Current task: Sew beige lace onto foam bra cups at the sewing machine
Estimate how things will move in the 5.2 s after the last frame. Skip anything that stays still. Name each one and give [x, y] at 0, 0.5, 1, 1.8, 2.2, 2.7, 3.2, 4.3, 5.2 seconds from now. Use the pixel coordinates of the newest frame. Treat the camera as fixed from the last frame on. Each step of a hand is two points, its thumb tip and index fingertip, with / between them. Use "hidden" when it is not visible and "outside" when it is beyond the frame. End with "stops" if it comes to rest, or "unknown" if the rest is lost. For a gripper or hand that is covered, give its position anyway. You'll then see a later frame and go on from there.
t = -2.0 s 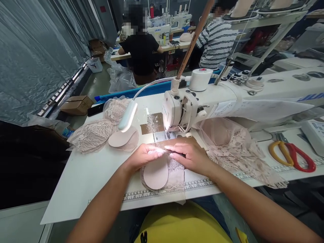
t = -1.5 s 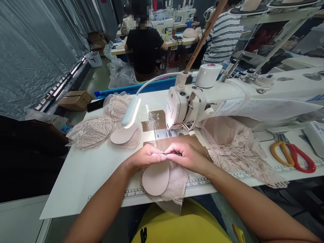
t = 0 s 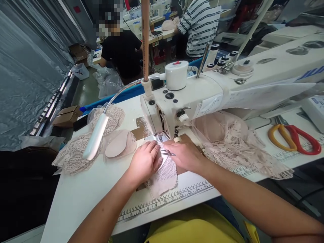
beige lace bra cup with foam pad: [161, 174] [154, 165] [152, 163] [149, 155] [154, 161] [160, 194] [163, 193] [179, 189] [175, 193]
beige lace bra cup with foam pad: [119, 144] [119, 144] [119, 144] [119, 144] [119, 144] [119, 144] [119, 144] [140, 173] [141, 189]
small black thread snips: [168, 153] [168, 153] [167, 154] [167, 153] [169, 148] [170, 163] [169, 161] [175, 168] [159, 158]
left hand: [161, 157]/[161, 147] [157, 152]/[160, 140] [152, 151]/[160, 143] [152, 148]/[157, 139] [160, 166]/[162, 155] [150, 171]/[155, 161] [159, 165]/[162, 165] [137, 150]/[137, 149] [152, 164]/[149, 164]
right hand: [170, 153]/[162, 148] [171, 153]/[164, 147] [170, 153]/[162, 146] [169, 154]/[163, 148] [166, 150]/[160, 144] [162, 167]/[152, 156] [163, 165]/[155, 160] [180, 165]/[179, 171] [152, 161]/[150, 162]

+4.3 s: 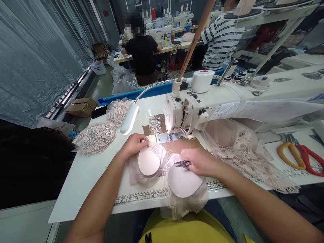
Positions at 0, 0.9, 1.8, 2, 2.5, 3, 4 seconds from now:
beige lace bra cup with foam pad: [148, 164] [151, 175] [152, 177] [154, 178] [149, 170] [151, 171] [152, 173]
small black thread snips: [183, 164] [171, 151] [169, 150] [169, 154] [169, 151] [171, 149] [168, 153]
left hand: [149, 142]/[148, 143] [164, 155]/[160, 156] [165, 155]/[162, 159] [163, 158]/[163, 159] [153, 155]/[153, 155] [162, 154]/[160, 156] [165, 157]/[155, 160]
right hand: [188, 163]/[187, 167] [164, 153]/[162, 154] [166, 151]/[165, 151] [164, 155]/[162, 151] [162, 154]/[164, 156] [165, 151]/[162, 149] [164, 155]/[163, 153]

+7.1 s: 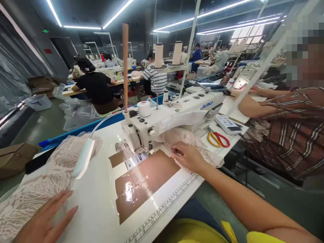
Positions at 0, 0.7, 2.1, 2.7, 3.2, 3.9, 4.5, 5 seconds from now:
beige lace bra cup with mesh lining: hidden [191, 144] hidden outside outside [159, 213] [135, 222] [157, 234]
beige lace bra cup with mesh lining: hidden hidden hidden [102, 209] [106, 207] [120, 199] [72, 223] [72, 223]
small black thread snips: [178, 153] [193, 158] [200, 149] [128, 215] [143, 196] [172, 161] stops
left hand: [78, 208]/[80, 192] [182, 139]/[174, 136] unknown
right hand: [170, 154]/[169, 150] [192, 157]/[190, 154] [199, 145]/[188, 147] [124, 226]/[117, 228] [140, 200]/[135, 199] [172, 214]/[172, 208] [150, 227]/[154, 232] [151, 222]/[155, 222]

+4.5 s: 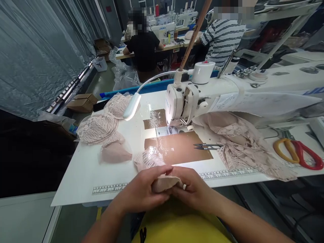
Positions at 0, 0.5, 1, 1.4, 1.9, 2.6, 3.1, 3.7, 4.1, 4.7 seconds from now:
beige lace bra cup with mesh lining: [158, 172] [175, 191] [169, 191] [168, 184] [167, 169] [165, 180] [164, 182] [169, 180] [140, 149] [155, 140]
left hand: [165, 192]/[169, 167] [157, 193]/[166, 183] [159, 194]/[160, 193] [162, 179]/[162, 189] [171, 180]/[171, 160] [162, 180]/[164, 169] [161, 173]/[159, 175] [167, 170]/[165, 172] [134, 140]/[134, 140] [172, 140]/[170, 143]
right hand: [171, 183]/[173, 188] [172, 180]/[175, 182] [171, 185]/[165, 173] [177, 170]/[178, 185] [171, 165]/[179, 175] [166, 173]/[169, 178] [164, 171]/[166, 175] [169, 165]/[173, 170] [178, 157]/[178, 160] [182, 142]/[177, 146]

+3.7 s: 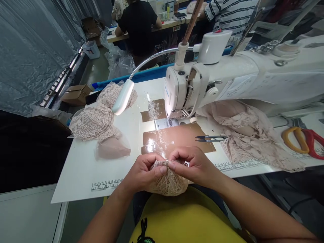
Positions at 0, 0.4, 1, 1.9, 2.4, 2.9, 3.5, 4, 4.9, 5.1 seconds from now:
beige lace bra cup with mesh lining: [169, 179] [137, 145] [154, 133] [158, 137] [157, 131] [157, 130] [153, 129] [138, 142] stops
beige lace bra cup with mesh lining: [112, 146] [112, 146] [112, 146] [112, 146] [112, 146] [112, 146] [112, 146] [100, 158] [164, 165] [167, 166]
left hand: [166, 169]/[165, 169] [129, 136]/[129, 136] [172, 134]/[170, 137] [168, 134]/[173, 129] [171, 139]/[173, 125] [168, 131]/[173, 125] [163, 130]/[164, 120] [100, 154]/[100, 148] [158, 175]/[159, 179] [159, 175]/[157, 185]
right hand: [169, 163]/[173, 168] [179, 152]/[178, 156] [183, 136]/[178, 140] [181, 134]/[174, 134] [181, 132]/[177, 134] [178, 132]/[173, 133] [175, 135]/[171, 133] [181, 142]/[176, 142] [169, 153]/[172, 158] [171, 164]/[168, 157]

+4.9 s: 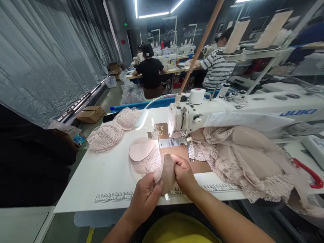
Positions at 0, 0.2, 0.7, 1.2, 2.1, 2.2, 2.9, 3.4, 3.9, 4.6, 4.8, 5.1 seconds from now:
beige lace bra cup with mesh lining: [145, 157] [145, 157] [145, 157] [116, 166] [114, 168] stops
beige lace bra cup with mesh lining: [166, 174] [169, 174] [176, 179] [268, 165] [173, 208] [172, 202] [162, 186] [175, 174] [164, 192] [164, 188] stops
left hand: [161, 183]/[161, 188] [162, 183]/[160, 192] [160, 174]/[161, 179] [127, 178]/[123, 164] [153, 204]/[153, 163] [155, 195]/[153, 163] [148, 178]/[152, 176] [162, 220]/[166, 228] [163, 190]/[165, 189] [160, 174]/[163, 181] [164, 177]/[165, 180] [164, 176]/[166, 181]
right hand: [171, 165]/[173, 169] [172, 172]/[170, 167] [177, 170]/[173, 174] [221, 185]/[223, 181] [164, 196]/[160, 194] [168, 196]/[163, 190] [175, 173]/[175, 184] [179, 164]/[181, 165] [166, 181]/[168, 187] [166, 172]/[171, 179] [166, 172]/[171, 178] [166, 172]/[167, 175]

